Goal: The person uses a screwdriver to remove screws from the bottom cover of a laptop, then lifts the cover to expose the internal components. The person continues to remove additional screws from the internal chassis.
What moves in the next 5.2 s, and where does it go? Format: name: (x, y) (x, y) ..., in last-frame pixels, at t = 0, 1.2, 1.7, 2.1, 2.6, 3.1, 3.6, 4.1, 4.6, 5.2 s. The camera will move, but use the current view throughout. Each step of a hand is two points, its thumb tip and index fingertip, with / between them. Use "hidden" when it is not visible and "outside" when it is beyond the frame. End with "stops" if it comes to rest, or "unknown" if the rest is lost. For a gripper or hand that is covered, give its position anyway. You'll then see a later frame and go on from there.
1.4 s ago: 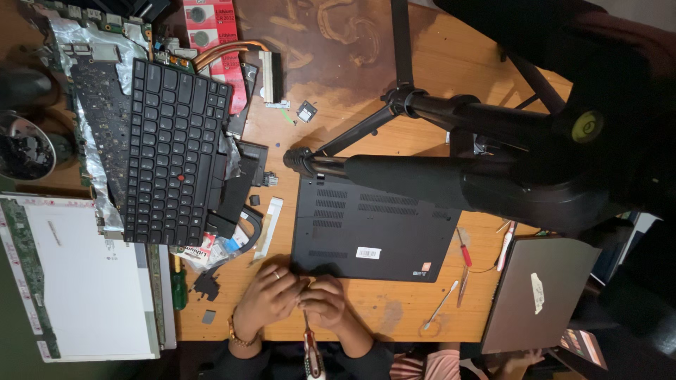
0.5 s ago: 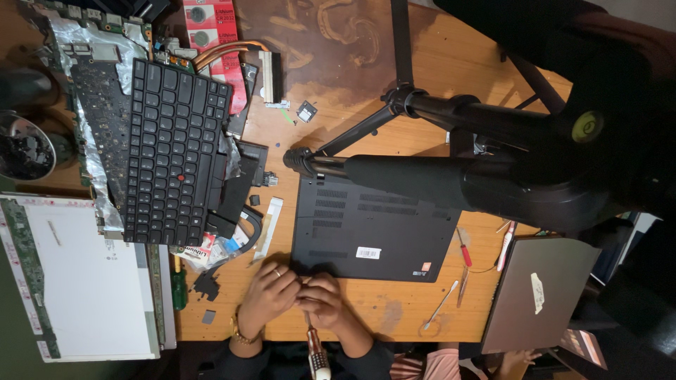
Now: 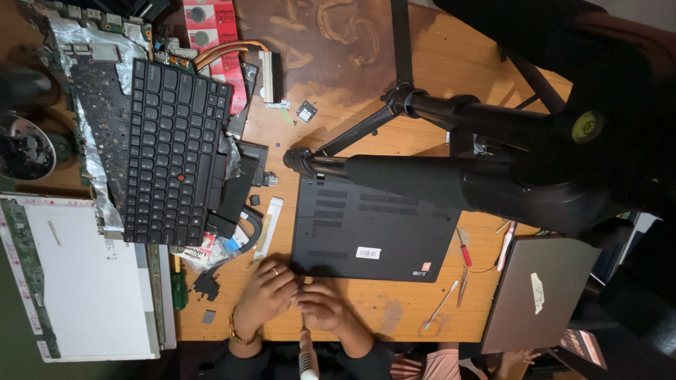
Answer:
screwdriver with red, white and starred handle: (306, 342) (312, 344) (332, 338) (344, 288) (317, 298) (333, 291) (310, 292) (311, 293) (327, 289) (326, 287)
left hand: (300, 291)/(296, 287) (305, 299)/(304, 291) (309, 264)/(312, 259) (307, 248)/(309, 244) (307, 245)/(308, 241) (306, 243)/(307, 239) (312, 248)/(305, 242) (310, 246)/(301, 243) (313, 250)/(312, 239) (312, 250)/(308, 243)
right hand: (298, 302)/(301, 305) (297, 313)/(301, 311) (313, 292)/(317, 290) (320, 272)/(323, 263) (303, 273)/(309, 268) (310, 267)/(316, 261) (306, 262)/(305, 263) (302, 269)/(306, 265) (305, 265)/(308, 259) (305, 274)/(308, 262)

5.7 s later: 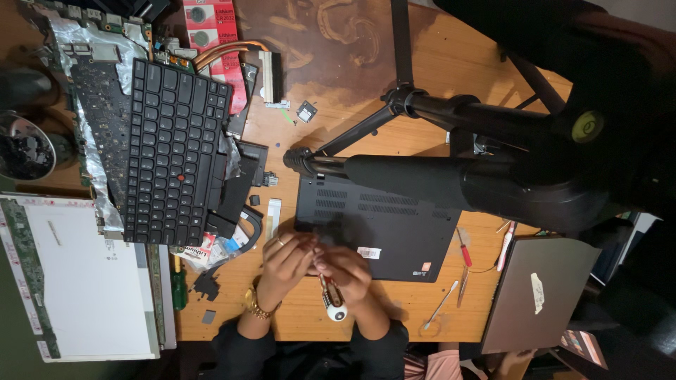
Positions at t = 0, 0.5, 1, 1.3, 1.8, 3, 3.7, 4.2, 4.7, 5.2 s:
screwdriver with red, white and starred handle: (328, 287) (397, 306) (402, 299) (422, 286) (429, 237) (437, 231) (439, 227) (445, 224) (450, 224) (438, 234)
left hand: (317, 248)/(312, 241) (372, 256)/(375, 250) (370, 236)/(376, 228) (390, 217)/(403, 217) (379, 207)/(394, 198) stops
right hand: (312, 275)/(318, 264) (415, 278)/(407, 259) (390, 287)/(396, 275) (416, 282)/(415, 263) (412, 223)/(423, 214) (408, 210)/(418, 210) (414, 213)/(421, 207) (421, 210)/(431, 206) (423, 219)/(435, 208) (426, 221)/(431, 207)

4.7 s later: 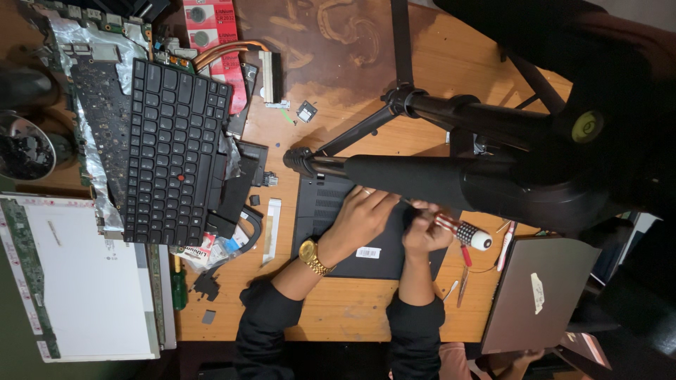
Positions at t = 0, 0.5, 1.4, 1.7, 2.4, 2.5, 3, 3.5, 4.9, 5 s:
screwdriver with red, white and starred handle: (449, 224) (437, 234) (440, 232) (439, 232) (436, 232) (436, 232) (432, 232) (427, 233) (441, 234) (455, 233)
right hand: (422, 219)/(434, 208) (425, 221)/(430, 207) (416, 218)/(426, 215) (415, 218)/(427, 215) (414, 215)/(422, 212) (414, 215)/(423, 213) (412, 212)/(420, 214) (411, 208)/(410, 209) (421, 217)/(419, 215) (429, 219)/(426, 214)

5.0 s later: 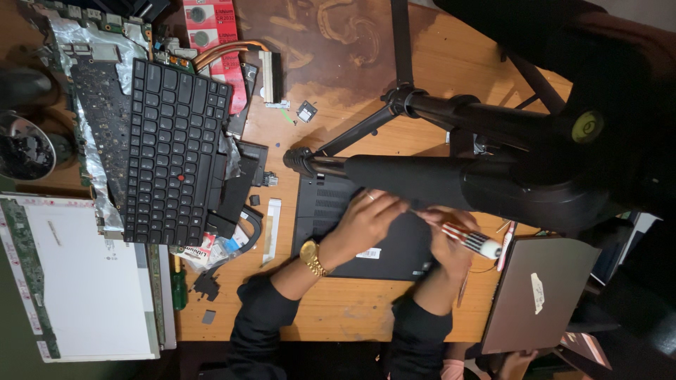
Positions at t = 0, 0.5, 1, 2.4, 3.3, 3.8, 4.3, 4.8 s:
screwdriver with red, white and starred handle: (456, 233) (475, 263) (481, 263) (475, 266) (444, 283) (445, 273) (385, 288) (342, 260)
left hand: (393, 210)/(404, 204) (413, 231)/(427, 222) (419, 234)/(431, 221) (424, 236)/(431, 220) (421, 234)/(423, 229) (416, 233)/(418, 226) (341, 211)/(350, 200) (305, 208)/(316, 190)
right hand: (430, 219)/(427, 215) (458, 253)/(450, 241) (461, 254)/(462, 229) (452, 243)/(450, 232) (426, 264)/(432, 251) (430, 254)/(428, 246) (365, 266)/(362, 253) (328, 238)/(326, 228)

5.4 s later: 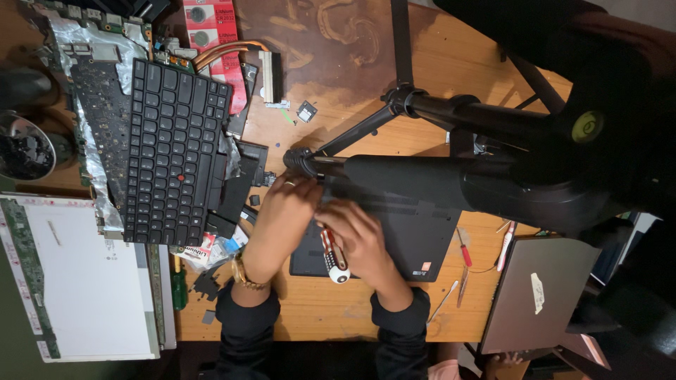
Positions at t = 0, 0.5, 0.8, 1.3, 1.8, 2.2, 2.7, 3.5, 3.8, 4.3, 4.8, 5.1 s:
screwdriver with red, white and starred handle: (328, 246) (331, 244) (325, 242) (339, 235) (333, 244) (322, 250) (331, 248) (337, 242) (346, 235) (338, 239) (326, 246) (338, 245)
left hand: (307, 205)/(316, 191) (309, 205)/(310, 201) (312, 200)/(314, 195) (306, 202)/(315, 195) (311, 202)/(310, 202) (300, 207)/(311, 195) (311, 205)/(307, 203) (313, 203)/(309, 203) (310, 206)/(320, 196) (306, 207)/(313, 200) (309, 205)/(317, 200) (315, 207)/(310, 203)

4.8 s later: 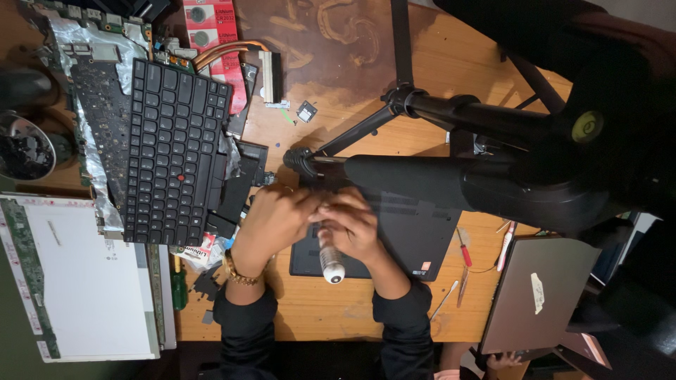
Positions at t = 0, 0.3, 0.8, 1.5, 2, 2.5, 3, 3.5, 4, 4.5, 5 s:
screwdriver with red, white and starred handle: (326, 246) (339, 245) (337, 244) (336, 246) (332, 247) (330, 244) (337, 239) (339, 240) (340, 241) (345, 238) (343, 232)
right hand: (316, 222)/(317, 215) (315, 229)/(319, 218) (322, 224)/(323, 215) (316, 228)/(319, 218) (316, 226)/(322, 218) (315, 223)/(322, 215) (324, 219)/(326, 211) (318, 224)/(321, 215) (323, 223)/(325, 217) (320, 221)/(327, 211) (321, 217)/(330, 204)

